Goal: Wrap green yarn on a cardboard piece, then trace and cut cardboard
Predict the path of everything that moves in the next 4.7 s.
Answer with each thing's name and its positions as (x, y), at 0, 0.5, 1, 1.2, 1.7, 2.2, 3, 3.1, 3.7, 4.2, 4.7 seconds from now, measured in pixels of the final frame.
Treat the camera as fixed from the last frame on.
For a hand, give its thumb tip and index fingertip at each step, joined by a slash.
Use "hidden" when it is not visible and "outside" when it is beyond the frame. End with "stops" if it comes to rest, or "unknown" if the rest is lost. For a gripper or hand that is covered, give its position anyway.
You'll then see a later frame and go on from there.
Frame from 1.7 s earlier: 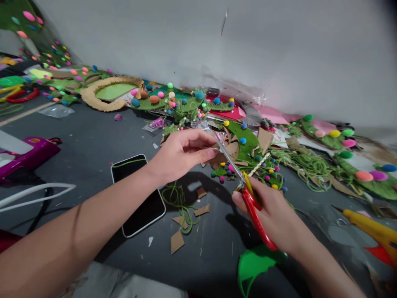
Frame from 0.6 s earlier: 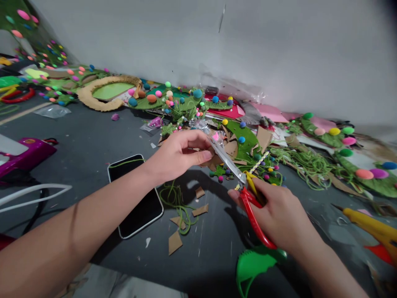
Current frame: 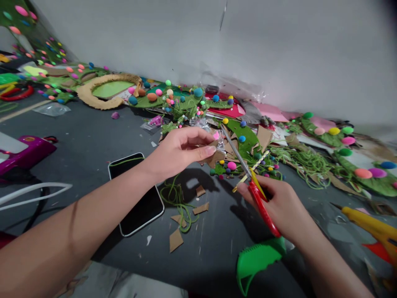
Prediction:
scissors with red and yellow handles: (249, 176) (247, 180) (247, 180) (247, 181) (249, 179) (249, 176) (246, 181) (245, 181) (244, 182) (255, 171) (275, 154)
small brown cardboard star cutout: (215, 156) (211, 153) (210, 153) (210, 153) (209, 152) (203, 147) (204, 141) (204, 141) (203, 141) (205, 141) (222, 173)
left hand: (220, 151)/(215, 147) (218, 149)/(213, 142) (216, 150)/(212, 143) (216, 150)/(212, 143) (214, 149)/(210, 142) (213, 155)/(209, 144) (209, 144)/(210, 135) (209, 144)/(209, 134) (208, 145)/(208, 135) (210, 144)/(209, 134) (226, 180)/(228, 168)
right hand: (234, 186)/(258, 201) (232, 192)/(255, 202) (232, 195)/(257, 204) (233, 194)/(257, 204) (233, 189)/(259, 203) (233, 187)/(257, 199) (232, 194)/(249, 202) (231, 193)/(247, 202) (232, 195)/(249, 204) (237, 181)/(255, 197) (232, 178)/(254, 184)

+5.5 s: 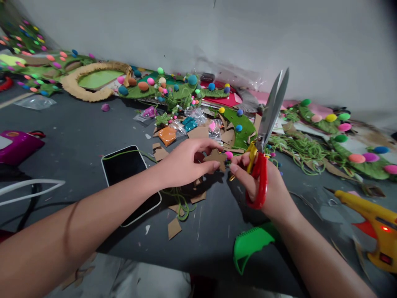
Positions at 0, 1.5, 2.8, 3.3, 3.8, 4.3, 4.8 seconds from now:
scissors with red and yellow handles: (261, 145) (242, 162) (242, 167) (242, 168) (241, 169) (249, 160) (274, 137)
small brown cardboard star cutout: (216, 159) (207, 131) (199, 126) (200, 126) (200, 128) (198, 126) (221, 161)
left hand: (221, 163)/(222, 153) (210, 134)/(210, 129) (202, 130)/(202, 118) (202, 131)/(202, 120) (202, 133)/(202, 123) (199, 129)/(201, 117) (220, 165)/(223, 153)
right hand: (230, 164)/(244, 168) (229, 176)/(245, 182) (229, 183)/(246, 188) (230, 181)/(243, 189) (229, 181)/(249, 193) (234, 171)/(255, 185) (229, 165)/(251, 170)

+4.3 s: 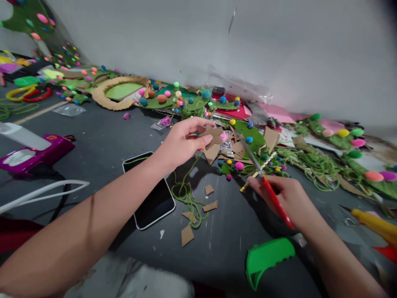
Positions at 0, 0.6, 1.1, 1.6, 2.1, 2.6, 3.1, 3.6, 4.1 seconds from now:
scissors with red and yellow handles: (261, 172) (288, 152) (271, 166) (260, 176) (257, 183) stops
small brown cardboard star cutout: (213, 137) (234, 172) (216, 144) (214, 136) (218, 141) stops
left hand: (215, 140)/(217, 129) (234, 175)/(236, 164) (215, 150)/(222, 134) (213, 137)/(211, 128) (217, 140)/(219, 132) stops
right hand: (246, 182)/(267, 198) (242, 175)/(264, 182) unknown

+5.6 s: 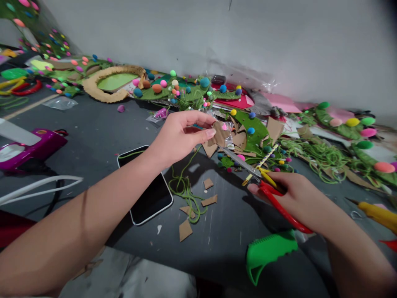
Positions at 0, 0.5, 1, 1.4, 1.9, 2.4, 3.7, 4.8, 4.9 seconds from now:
scissors with red and yellow handles: (259, 175) (259, 177) (258, 176) (275, 155) (277, 164) (273, 166) (262, 179) stops
small brown cardboard star cutout: (218, 135) (218, 137) (215, 129) (231, 141) (213, 121) (215, 128) (217, 140) stops
left hand: (216, 134)/(217, 126) (216, 136)/(217, 128) (213, 129)/(213, 121) (227, 145)/(226, 137) (213, 126)/(209, 116) (212, 132)/(215, 117) (217, 138)/(218, 131) stops
right hand: (246, 192)/(269, 200) (247, 196)/(266, 200) (246, 191)/(268, 198) (261, 164)/(264, 180) (259, 177)/(279, 184) (257, 180)/(282, 186) (253, 199)/(271, 200) (251, 199)/(267, 202) (251, 200)/(268, 204)

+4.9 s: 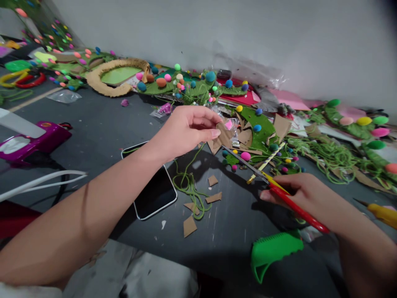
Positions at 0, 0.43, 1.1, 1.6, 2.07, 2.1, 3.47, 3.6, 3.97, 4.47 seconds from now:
scissors with red and yellow handles: (267, 180) (275, 169) (272, 169) (270, 170) hidden hidden (269, 172) stops
small brown cardboard star cutout: (223, 137) (221, 128) (225, 130) stops
left hand: (223, 135)/(224, 128) (216, 128)/(219, 116) (223, 132)/(221, 124) stops
right hand: (256, 198)/(273, 203) (259, 186)/(281, 192) (255, 182)/(280, 191) (254, 181)/(278, 193) unknown

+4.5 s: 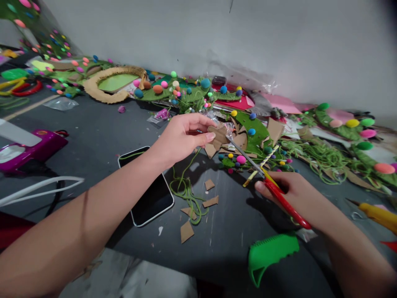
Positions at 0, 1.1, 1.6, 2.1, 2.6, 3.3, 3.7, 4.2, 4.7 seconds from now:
scissors with red and yellow handles: (264, 175) hidden (295, 147) (296, 148) (266, 161) (301, 147) (289, 149) (288, 149) (281, 151)
small brown cardboard star cutout: (219, 136) (219, 134) (237, 161) (227, 153) (217, 143) (248, 169) (240, 173) (242, 173) (238, 175)
left hand: (216, 138)/(216, 131) (216, 135)/(216, 128) (233, 161)/(234, 152) (227, 152)/(235, 145) (217, 141)/(227, 131) (243, 170)/(243, 160) (234, 178)/(238, 167) (232, 172)/(236, 163) (230, 175)/(236, 166)

